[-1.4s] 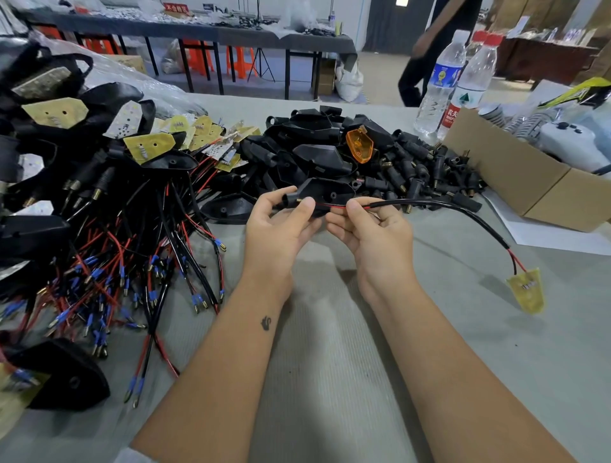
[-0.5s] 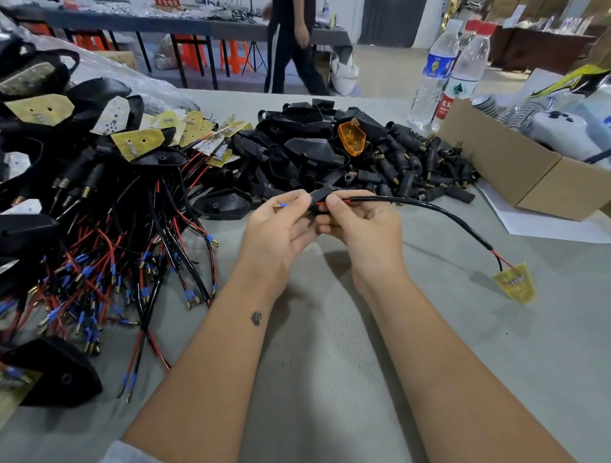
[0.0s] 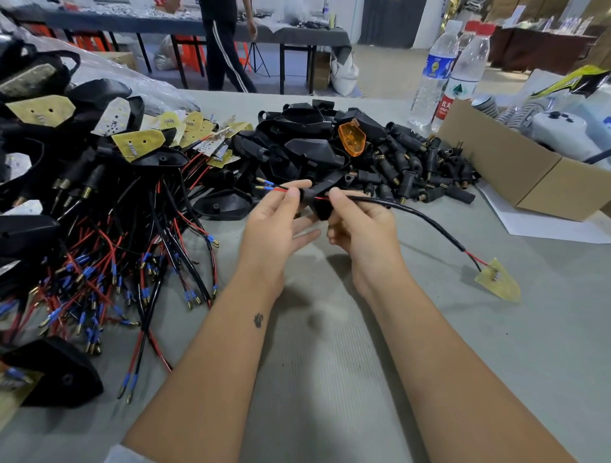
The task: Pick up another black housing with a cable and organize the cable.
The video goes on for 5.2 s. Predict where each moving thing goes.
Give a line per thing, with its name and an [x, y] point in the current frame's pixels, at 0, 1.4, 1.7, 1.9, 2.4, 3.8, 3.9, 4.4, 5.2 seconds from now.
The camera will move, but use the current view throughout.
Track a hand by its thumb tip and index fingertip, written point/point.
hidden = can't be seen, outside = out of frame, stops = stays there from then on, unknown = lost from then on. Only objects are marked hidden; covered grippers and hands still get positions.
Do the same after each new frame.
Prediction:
black plastic lamp housing: [323, 196] [289, 190] [289, 190] [285, 186] [284, 194] [320, 200] [316, 199] [322, 201] [301, 248]
black cable with LED board: [401, 207] [251, 189] [248, 189] [239, 186] [239, 189] [206, 205] [202, 203] [210, 203] [203, 177]
left hand: [294, 189]/[312, 182] [235, 186]/[257, 179] [230, 184]/[253, 181] [220, 180]/[245, 177] [227, 183]/[248, 181] [305, 200]/[305, 184] [300, 199]/[301, 183] [313, 210]/[310, 189] [262, 185]/[291, 181]
right hand: [332, 192]/[326, 204] [344, 213]/[344, 192] [354, 215]/[359, 187] [349, 210]/[348, 192] [358, 186]/[346, 198] [336, 204]/[335, 205] [334, 206]/[337, 204] [335, 203]/[347, 211] [299, 240]/[321, 242]

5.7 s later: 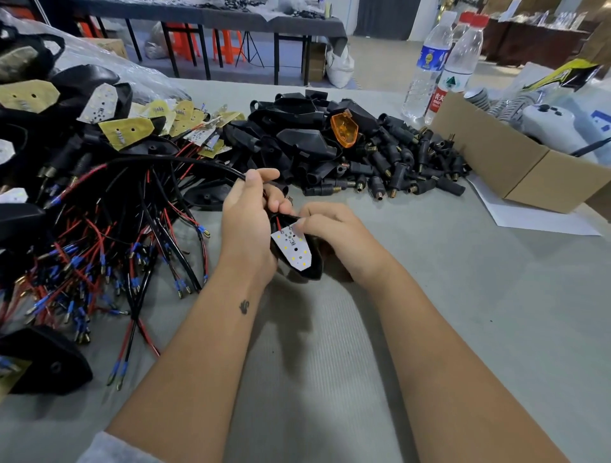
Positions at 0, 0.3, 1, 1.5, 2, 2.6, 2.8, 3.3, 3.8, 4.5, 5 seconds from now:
black plastic lamp housing: [297, 250] [307, 280] [300, 284] [309, 273] [303, 269] [301, 266] [304, 256] [284, 234] [282, 227] stops
black cable with LED board: [196, 161] [280, 156] [348, 172] [374, 182] [373, 182] [375, 180] [361, 166] [283, 161] [272, 134] stops
left hand: [251, 173]/[278, 179] [313, 189]/[325, 207] [313, 188]/[349, 239] [331, 258]/[353, 228] [328, 254]/[351, 226] [329, 260]/[352, 217] [328, 245]/[333, 199] [274, 192]/[282, 181] [251, 176]/[268, 167] [256, 176]/[273, 178] [255, 178]/[272, 178]
right hand: [294, 230]/[312, 237] [335, 180]/[309, 206] [339, 182]/[333, 177] [364, 182]/[361, 181] [364, 184]/[360, 184] [367, 180]/[363, 183] [348, 182]/[351, 179] [288, 221]/[296, 234] [285, 216]/[289, 223] [298, 211]/[306, 206] [295, 209]/[311, 212]

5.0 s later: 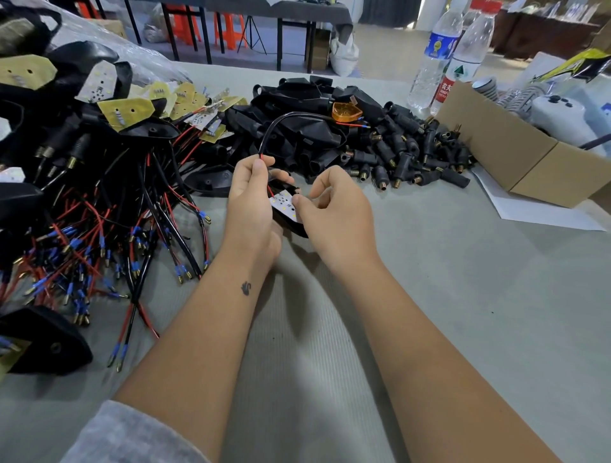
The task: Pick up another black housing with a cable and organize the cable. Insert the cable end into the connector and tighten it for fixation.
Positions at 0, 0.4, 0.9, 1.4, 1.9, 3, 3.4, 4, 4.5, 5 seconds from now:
black plastic lamp housing: [287, 211] [285, 215] [293, 242] [298, 250] [298, 248] [312, 295] [327, 325] [287, 367] [284, 385] [286, 379]
black cable with LED board: [277, 121] [273, 122] [328, 166] [347, 177] [346, 175] [308, 201] [272, 234] [290, 242] [278, 252] [259, 256]
orange lamp lens: [347, 112] [347, 112] [363, 122] [374, 133] [380, 134] [367, 147] [368, 189] stops
left hand: [257, 163]/[275, 164] [252, 163]/[269, 167] [309, 182]/[315, 199] [330, 194]/[332, 213] [327, 203]/[332, 211] [281, 165]/[312, 181] [277, 173]/[295, 175] [313, 203]/[332, 210] [304, 195]/[313, 199] [257, 192]/[269, 182]
right hand: [297, 196]/[314, 199] [285, 198]/[312, 201] [359, 160]/[335, 168] [345, 165]/[341, 174] [344, 165]/[343, 172] [298, 206]/[314, 213] [269, 229]/[284, 248] [355, 173]/[353, 178] [321, 179]/[311, 190] [274, 217]/[281, 178]

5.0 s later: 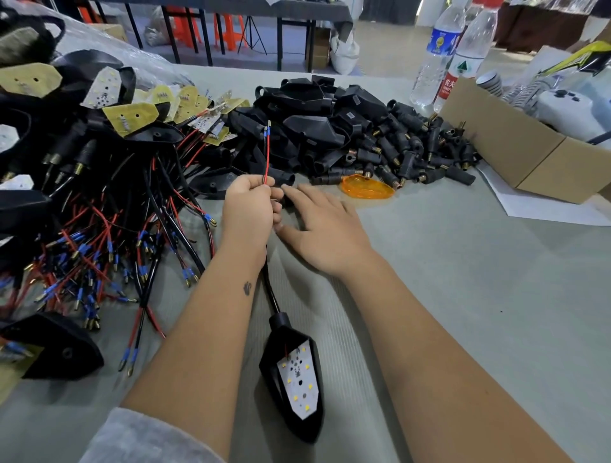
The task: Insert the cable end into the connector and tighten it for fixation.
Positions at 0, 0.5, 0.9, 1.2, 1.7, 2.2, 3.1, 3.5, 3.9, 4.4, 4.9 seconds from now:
black plastic lamp housing: [293, 380] [297, 388] [301, 400] [305, 408] [306, 410] [305, 411] [298, 412] [295, 415] [299, 416] stops
black cable with LED board: [264, 258] [264, 264] [264, 269] [262, 273] [264, 274] [263, 276] [282, 271] [331, 267] [331, 267] [321, 269] [321, 272]
black cylindrical connector: hidden [294, 214] [314, 196] [342, 179] [354, 176] [330, 184] [327, 189] [342, 184] [344, 184] [337, 184] [333, 186]
left hand: [261, 194]/[273, 183] [265, 198]/[275, 183] [265, 180]/[276, 180] [290, 179]/[293, 187] [311, 184]/[313, 184] [310, 181]/[313, 190] [260, 156]/[277, 140] [288, 181]/[297, 171] [302, 191]/[314, 191] [296, 189]/[306, 185] [308, 194]/[314, 194]
right hand: [278, 219]/[285, 179] [285, 222]/[279, 204] [317, 191]/[313, 189] [358, 161]/[344, 180] [359, 166]/[356, 174] [327, 172]/[327, 176] [353, 172]/[325, 179] [367, 172]/[340, 176] [370, 172]/[342, 175] [363, 169]/[337, 173] [359, 168]/[330, 173]

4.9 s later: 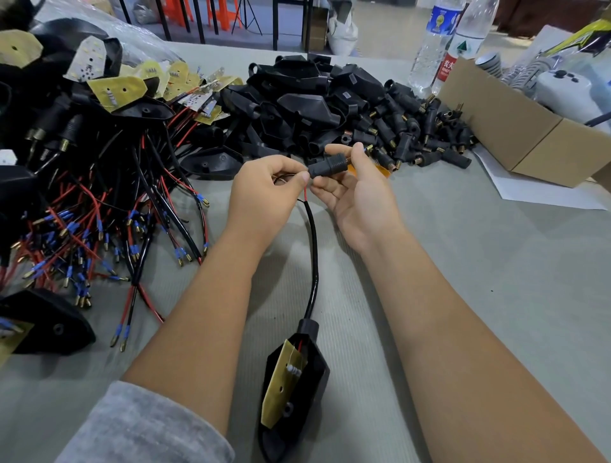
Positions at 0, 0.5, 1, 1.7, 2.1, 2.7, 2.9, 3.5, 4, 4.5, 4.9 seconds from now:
black plastic lamp housing: [295, 391] [295, 391] [295, 390] [291, 392] [295, 390] [293, 389] [293, 390] [294, 389] [296, 389] [295, 382] [293, 373]
black cable with LED board: [315, 253] [312, 251] [311, 251] [318, 251] [310, 249] [307, 248] [309, 249] [302, 244] [305, 242] [291, 242] [298, 233]
black cylindrical connector: [327, 166] [325, 164] [327, 164] [329, 163] [329, 161] [326, 163] [327, 164] [328, 163] [330, 164] [347, 162] [339, 159]
left hand: [303, 174]/[309, 174] [299, 163]/[304, 170] [294, 159]/[298, 162] [306, 162]/[313, 164] [289, 155]/[295, 161] [298, 164]/[303, 165] [301, 169]/[309, 166] [304, 176]/[310, 163] [314, 181]/[320, 176] [321, 183]/[331, 184] [318, 173]/[324, 179]
right hand: [355, 148]/[325, 152] [352, 149]/[324, 151] [354, 150]/[324, 149] [355, 149]/[325, 147] [356, 147]/[327, 145] [352, 149]/[323, 148] [352, 150]/[324, 148] [327, 159]/[328, 155] [327, 156]/[326, 151] [346, 148]/[339, 151] [337, 149]/[331, 149]

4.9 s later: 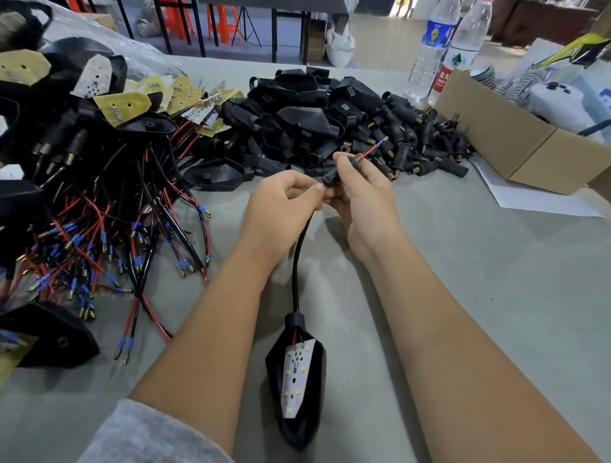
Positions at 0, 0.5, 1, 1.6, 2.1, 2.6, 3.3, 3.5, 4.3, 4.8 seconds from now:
black plastic lamp housing: [296, 384] [295, 369] [292, 367] [291, 368] [293, 348] [310, 329] [309, 299] [311, 291] [314, 267] [303, 271]
black cable with LED board: [299, 243] [295, 242] [289, 245] [295, 240] [306, 232] [315, 219] [328, 197] [322, 190] [333, 163] [365, 162]
black cylindrical connector: [339, 171] [340, 175] [342, 175] [340, 171] [334, 173] [345, 169] [344, 172] [329, 173] [328, 173] [340, 186]
left hand: [319, 184]/[324, 191] [323, 189]/[328, 193] [324, 190]/[328, 193] [321, 182]/[321, 201] [326, 191]/[329, 204] [324, 202]/[333, 210] [327, 196]/[334, 221] [324, 189]/[334, 211] [321, 192]/[331, 212] [324, 203]/[336, 218]
right hand: [337, 161]/[331, 161] [338, 161]/[336, 168] [335, 160]/[339, 174] [334, 161]/[332, 167] [323, 169]/[322, 167] [336, 164]/[350, 155] [337, 165]/[339, 166] [319, 170]/[322, 169] [321, 174]/[321, 164] [353, 159]/[343, 165]

